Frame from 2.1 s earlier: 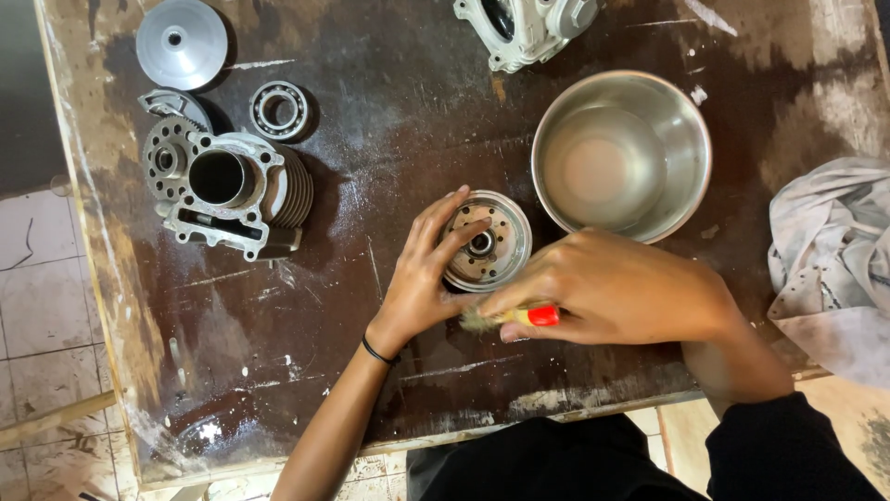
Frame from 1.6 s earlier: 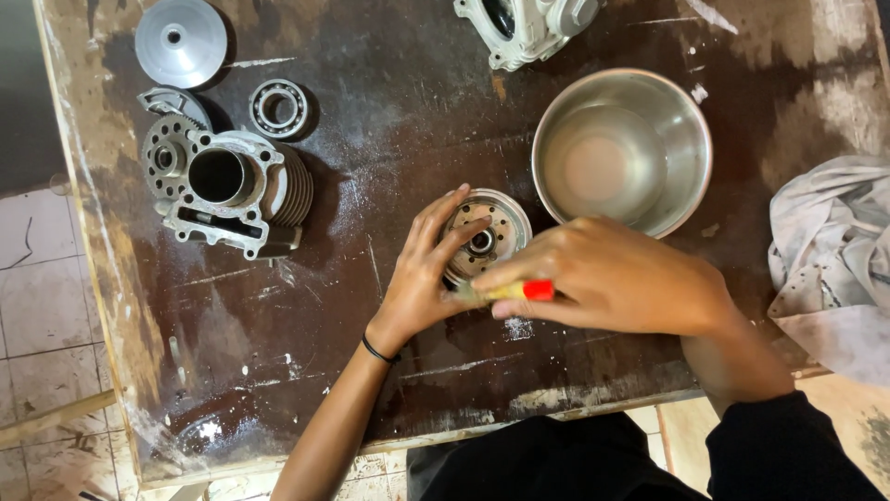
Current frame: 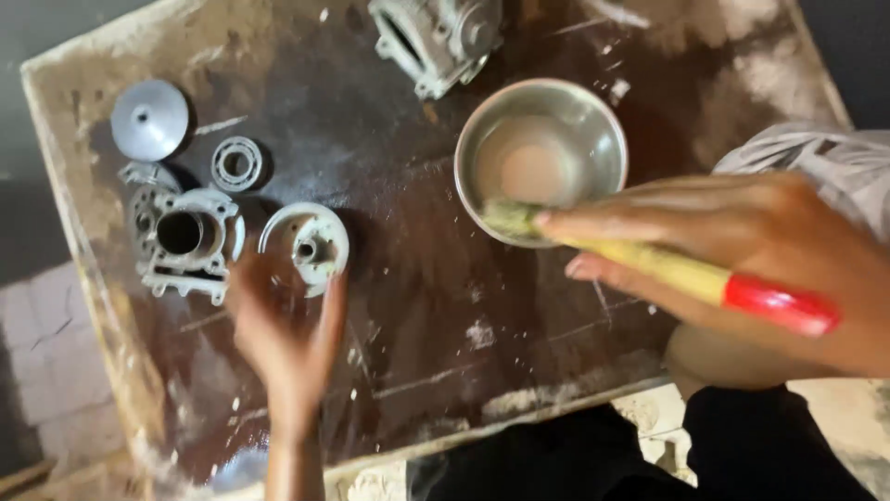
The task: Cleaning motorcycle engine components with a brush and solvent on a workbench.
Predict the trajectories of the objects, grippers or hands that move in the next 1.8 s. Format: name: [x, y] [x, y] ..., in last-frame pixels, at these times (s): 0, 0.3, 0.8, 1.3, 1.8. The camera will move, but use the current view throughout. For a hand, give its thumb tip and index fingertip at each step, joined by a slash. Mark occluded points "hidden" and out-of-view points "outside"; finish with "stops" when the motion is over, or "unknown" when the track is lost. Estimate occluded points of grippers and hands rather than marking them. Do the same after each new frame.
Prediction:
yellow paintbrush with red tip: [661, 264] [692, 268] [653, 271] [569, 128] [610, 93]
grey metal cylinder head: [437, 39] [437, 39] [445, 29] [439, 58] [433, 93]
stainless steel bowl: [541, 161] [541, 161] [541, 161] [532, 160] [543, 136]
left hand: [338, 279]/[272, 255] [363, 83]/[312, 44] [391, 15]/outside unknown
right hand: [602, 286]/[559, 223] [611, 286]/[573, 228] [605, 282]/[553, 223] [538, 153]/[538, 97] [578, 107]/[574, 94]

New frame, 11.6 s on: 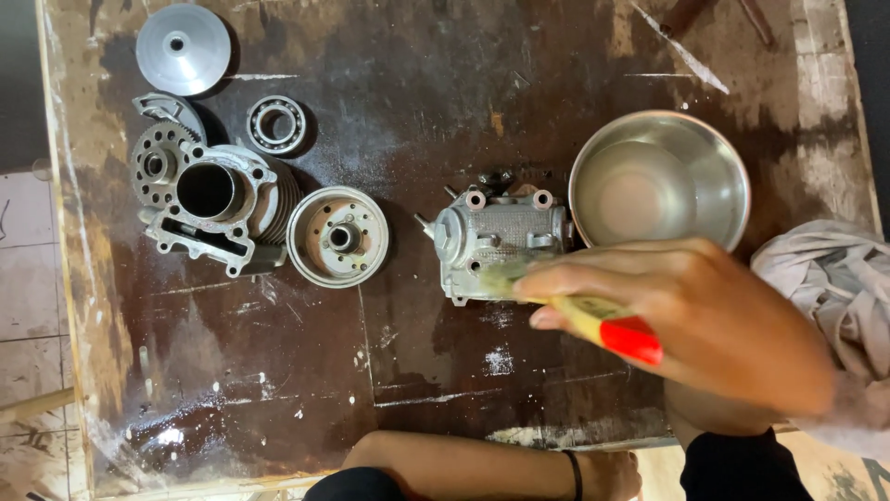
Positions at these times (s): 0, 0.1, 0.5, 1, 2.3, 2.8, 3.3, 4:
yellow paintbrush with red tip: [573, 312] [547, 322] [571, 318] [574, 302] [647, 363] [656, 336] [606, 348] [586, 323]
right hand: [556, 323]/[529, 285] [540, 336]/[509, 295] [559, 328]/[538, 292] [570, 320]/[556, 286] [585, 360]/[561, 326] [606, 321]/[610, 308] [565, 335]/[569, 319] [554, 300]/[556, 292]

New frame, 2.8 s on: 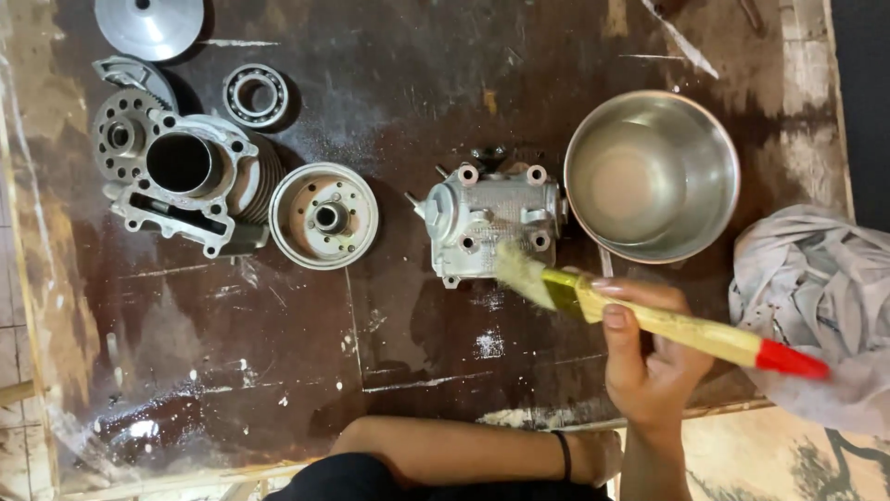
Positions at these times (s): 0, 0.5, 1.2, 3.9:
yellow paintbrush with red tip: [661, 320] [611, 333] [597, 307] [491, 312]
left hand: [596, 474]/[595, 464] [597, 476]/[596, 464] [604, 490]/[607, 466] outside/[600, 480]
right hand: [611, 306]/[615, 292] [569, 320]/[573, 304] [565, 284]/[566, 276] [501, 314]/[477, 303]

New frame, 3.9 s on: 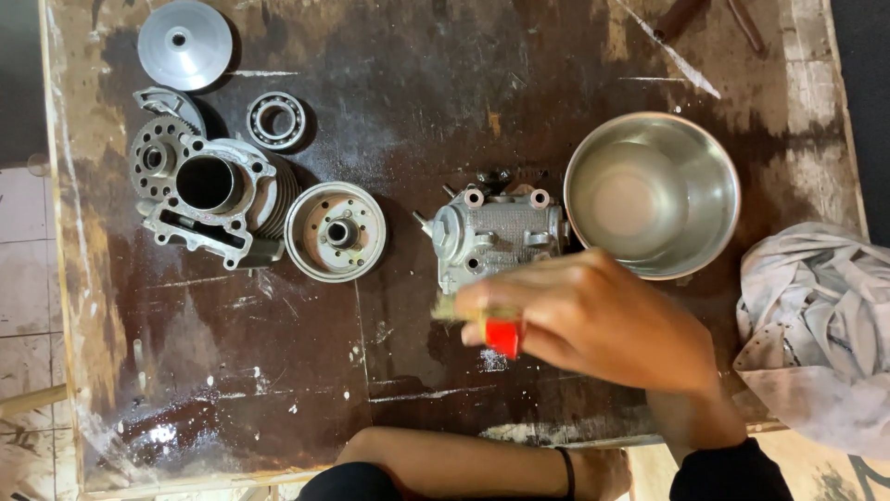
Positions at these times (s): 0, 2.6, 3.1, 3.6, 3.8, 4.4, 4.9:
yellow paintbrush with red tip: [481, 321] [460, 330] [451, 302] [459, 325] [445, 311] [455, 315] [455, 327]
right hand: [490, 323]/[467, 312] [468, 323]/[443, 302] [461, 325]/[448, 298] [473, 308]/[440, 296] [459, 323]/[440, 306] [472, 312]/[443, 288] [471, 330]/[447, 313]

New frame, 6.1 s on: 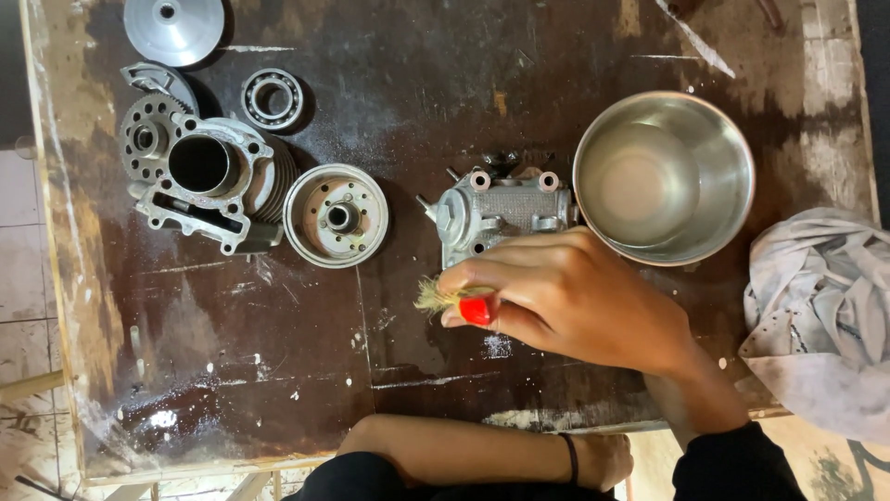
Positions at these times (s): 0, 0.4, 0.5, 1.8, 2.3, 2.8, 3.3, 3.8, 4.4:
yellow paintbrush with red tip: [459, 301] [464, 304] [470, 298] [465, 309] [477, 298] [485, 296] [502, 291] [531, 310] [529, 339]
right hand: [477, 317]/[452, 292] [483, 318]/[450, 294] [473, 308]/[453, 280] [485, 309]/[448, 292] [474, 321]/[464, 285] [486, 325]/[470, 288] [498, 309]/[458, 261] [508, 320]/[487, 298] [485, 334]/[474, 310]

